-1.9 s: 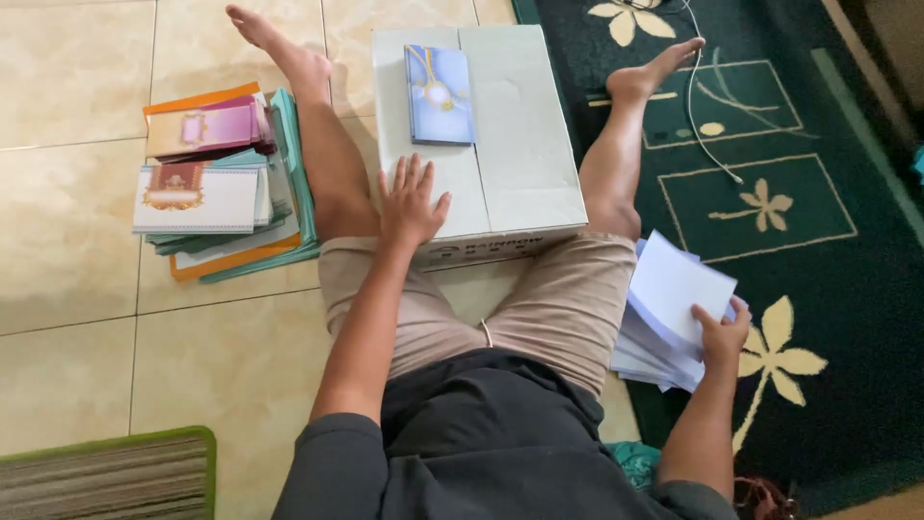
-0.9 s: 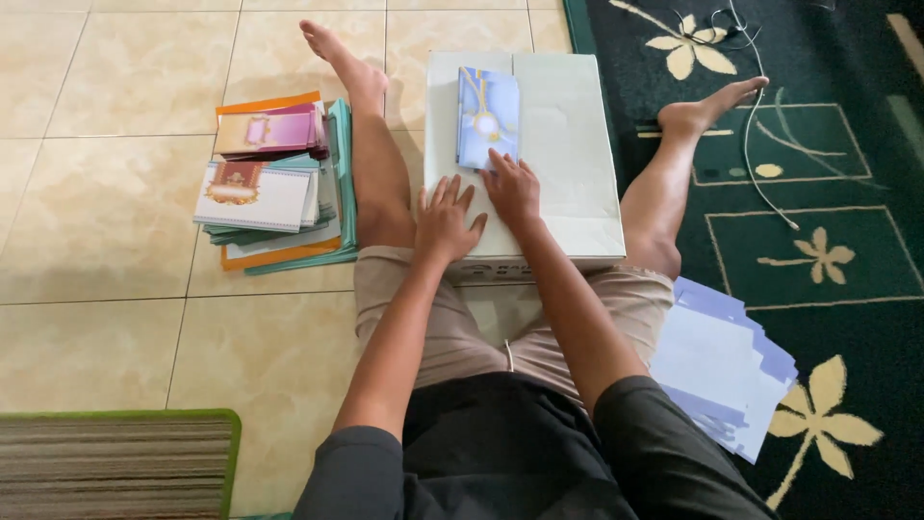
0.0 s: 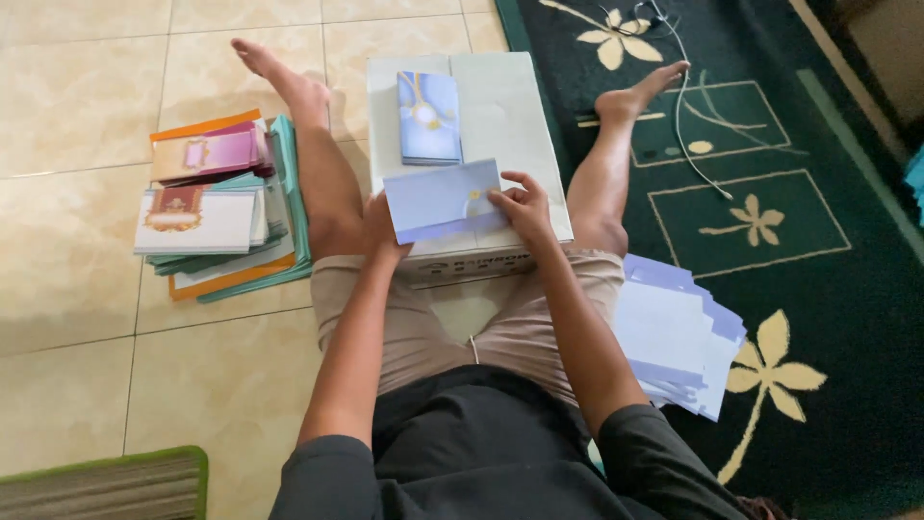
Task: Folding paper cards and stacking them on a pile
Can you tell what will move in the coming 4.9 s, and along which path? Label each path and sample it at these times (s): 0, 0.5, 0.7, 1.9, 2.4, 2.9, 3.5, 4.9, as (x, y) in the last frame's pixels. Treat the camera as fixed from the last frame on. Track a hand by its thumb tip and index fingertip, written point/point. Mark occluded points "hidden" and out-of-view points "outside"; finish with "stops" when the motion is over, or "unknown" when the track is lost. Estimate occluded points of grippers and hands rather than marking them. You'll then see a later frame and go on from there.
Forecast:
lavender paper card: (445, 201) (452, 185) (453, 180) (456, 214) (461, 223) (471, 235) stops
left hand: (409, 206)/(408, 197) (403, 200)/(396, 178) (407, 213)/(393, 177) (423, 207)/(406, 216) (436, 221)/(387, 168) (444, 226)/(427, 179) (476, 233)/(470, 205) (441, 226)/(437, 202)
right hand: (493, 195)/(502, 175) (497, 186)/(512, 171) (499, 183)/(515, 170) (531, 174)/(504, 166) (513, 244)/(505, 208) (438, 260)/(449, 225) (478, 239)/(506, 211) (485, 205)/(487, 179)

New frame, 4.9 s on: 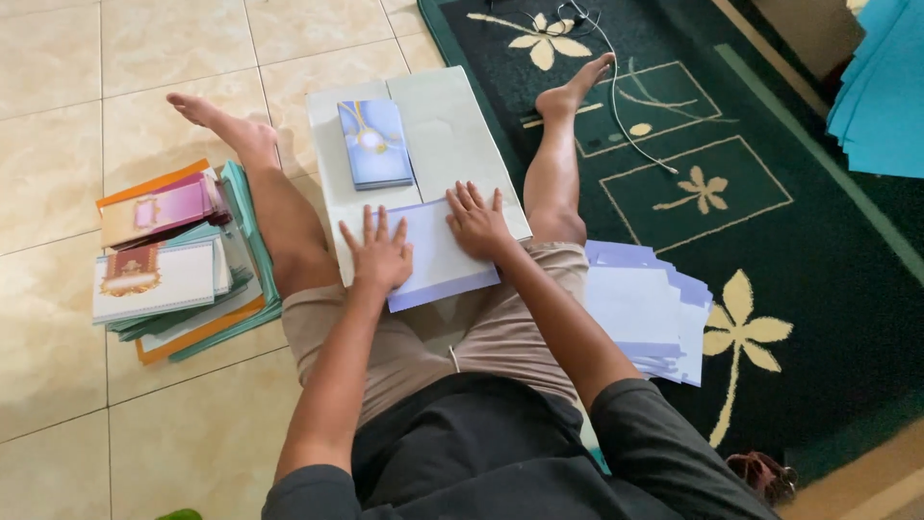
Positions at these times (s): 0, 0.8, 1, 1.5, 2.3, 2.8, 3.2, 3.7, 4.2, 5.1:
lavender paper card: (436, 251) (434, 255) (429, 256) (434, 255) (434, 252) (436, 251) (429, 251) (430, 260) (422, 251) (462, 240)
left hand: (409, 245)/(402, 223) (405, 238)/(389, 215) (402, 237)/(387, 214) (405, 237)/(389, 215) (408, 237)/(391, 213) (435, 244)/(411, 213) (421, 240)/(384, 187) (441, 242)/(395, 176) (412, 251)/(404, 227) (388, 241)/(366, 214)
right hand: (448, 218)/(447, 192) (437, 227)/(440, 200) (415, 229)/(415, 205) (443, 226)/(439, 204) (434, 219)/(445, 196) (437, 227)/(432, 202) (449, 249)/(467, 237) (441, 237)/(427, 220) (431, 257)/(448, 230) (512, 261)/(516, 252)

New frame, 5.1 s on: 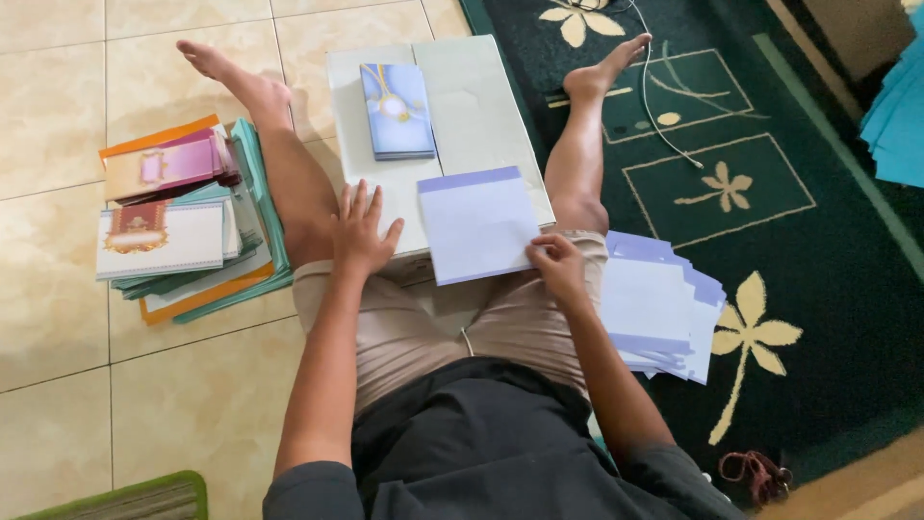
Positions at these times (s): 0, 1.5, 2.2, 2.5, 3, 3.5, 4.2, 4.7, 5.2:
lavender paper card: (479, 225) (641, 309) stops
lavender paper card: (397, 108) (397, 117) (461, 111) (429, 144) (419, 184) (422, 181) (446, 211) stops
left hand: (401, 220)/(381, 190) (409, 220)/(385, 194) (406, 219)/(379, 191) (409, 216)/(370, 181) (374, 199)/(366, 179) (367, 197)/(374, 185) (416, 233)/(402, 200) (468, 245)/(454, 212) (409, 225)/(397, 197)
right hand: (527, 250)/(532, 241) (409, 179)/(415, 148) (473, 152)/(485, 139) (469, 149)/(477, 141) (462, 162)/(459, 151) (472, 197)/(470, 169) (413, 232)/(424, 208) (467, 215)/(484, 192) (466, 215)/(483, 190)

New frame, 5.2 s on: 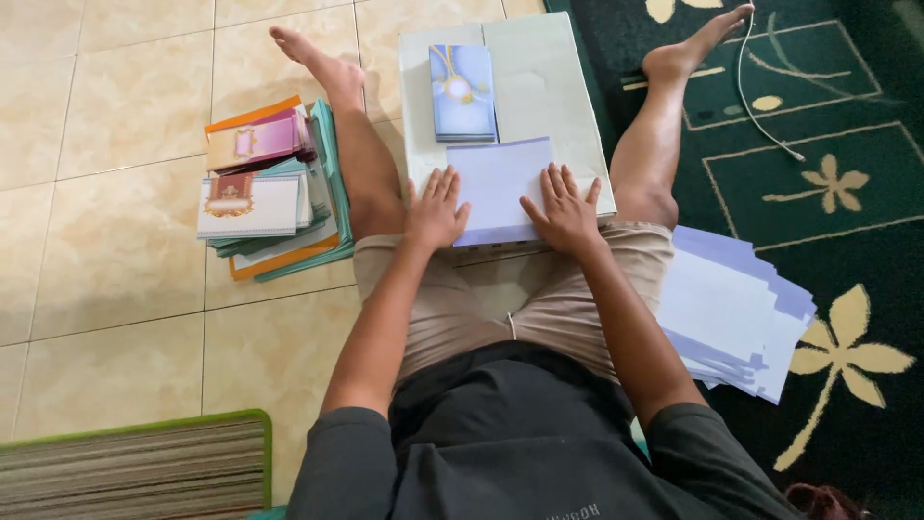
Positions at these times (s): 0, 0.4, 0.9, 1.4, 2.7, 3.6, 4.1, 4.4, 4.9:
lavender paper card: (501, 191) (508, 190) (510, 182) (520, 185) (492, 204) (704, 316) (691, 330) stops
left hand: (466, 206)/(457, 178) (465, 211)/(458, 178) (509, 212)/(500, 185) (479, 176)/(465, 151) (485, 202)/(461, 165) (474, 193)/(462, 167) (479, 199)/(467, 173) stops
right hand: (523, 197)/(543, 172) (465, 212)/(476, 184) (514, 162)/(535, 135) (515, 167)/(538, 134) (517, 209)/(554, 166) (753, 331)/(764, 303) (673, 220)/(686, 198) (477, 153)/(481, 114) (474, 148)/(473, 144)

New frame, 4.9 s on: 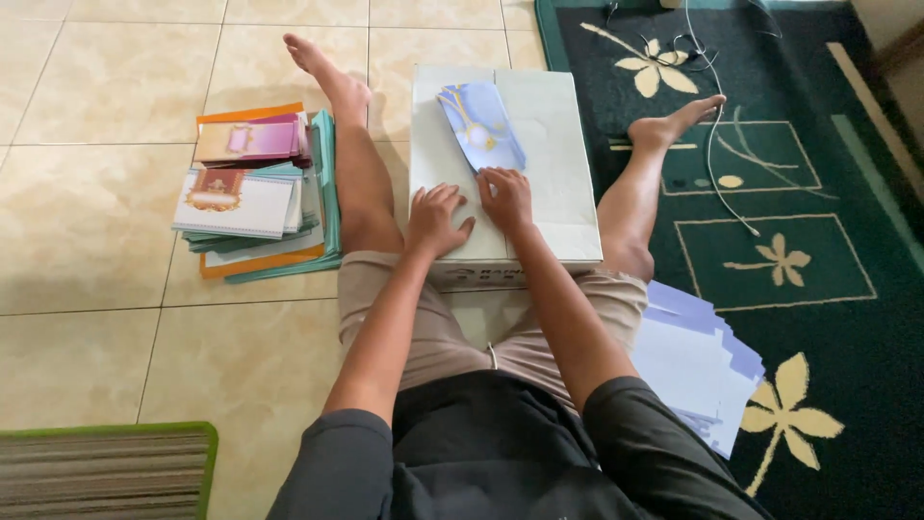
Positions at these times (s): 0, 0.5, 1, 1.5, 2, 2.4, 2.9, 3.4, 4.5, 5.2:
lavender paper card: (485, 130) (476, 146) (481, 180) (473, 174) (478, 173) (479, 177) (485, 176) (508, 194) (514, 231) (506, 224)
left hand: (473, 222)/(465, 204) (456, 188)/(441, 164) (451, 187)/(433, 163) (443, 180)/(415, 153) (453, 194)/(427, 157) (443, 196)/(430, 159) (445, 188)/(439, 168) (453, 202)/(452, 185) (479, 238)/(476, 216) (486, 244)/(485, 214)
right hand: (479, 177)/(478, 173) (532, 172)/(529, 170) (536, 181)/(543, 176) (523, 212)/(527, 170) (516, 214)/(529, 168) (504, 220)/(530, 174) (507, 207)/(530, 173) (584, 175)/(576, 187) (491, 302)/(488, 275) (519, 236)/(548, 216)

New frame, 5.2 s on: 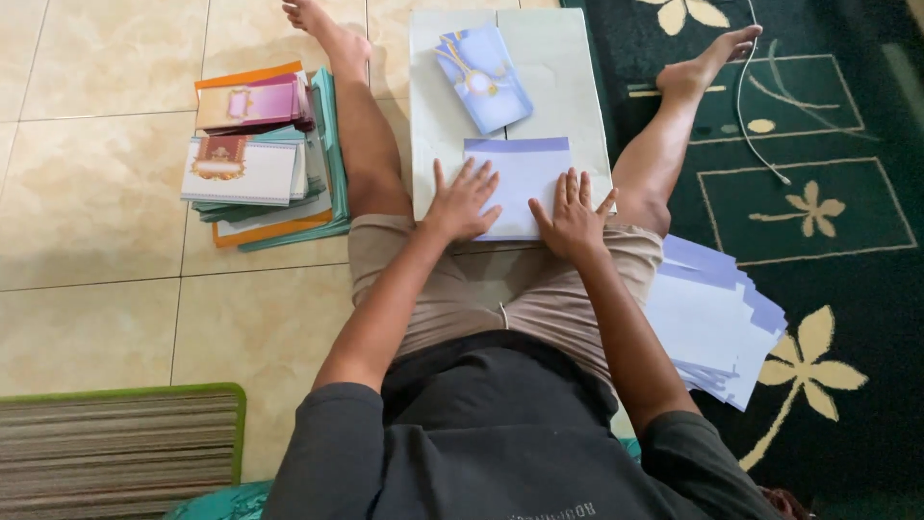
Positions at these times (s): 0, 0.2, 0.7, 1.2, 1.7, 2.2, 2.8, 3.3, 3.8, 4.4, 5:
lavender paper card: (518, 188) (511, 184) (525, 188) (521, 180) (516, 182) (524, 183) (529, 198) (549, 223) (687, 330) (698, 335) (698, 335)
left hand: (499, 210)/(496, 178) (541, 228)/(543, 200) (475, 208)/(476, 178) (522, 213)/(520, 179) (482, 173)/(478, 144) (486, 175)/(483, 148) (490, 195)/(473, 165) (481, 191)/(462, 161) (479, 188)/(460, 158) (474, 189)/(458, 165) (467, 173)/(452, 147)
right hand: (533, 200)/(563, 177) (533, 197)/(555, 176) (464, 226)/(483, 195) (536, 160)/(563, 134) (527, 168)/(556, 144) (545, 158)/(567, 134) (545, 176)/(572, 151) (592, 220)/(640, 184) (731, 334)/(750, 320) (590, 181)/(615, 157) (467, 154)/(490, 120)

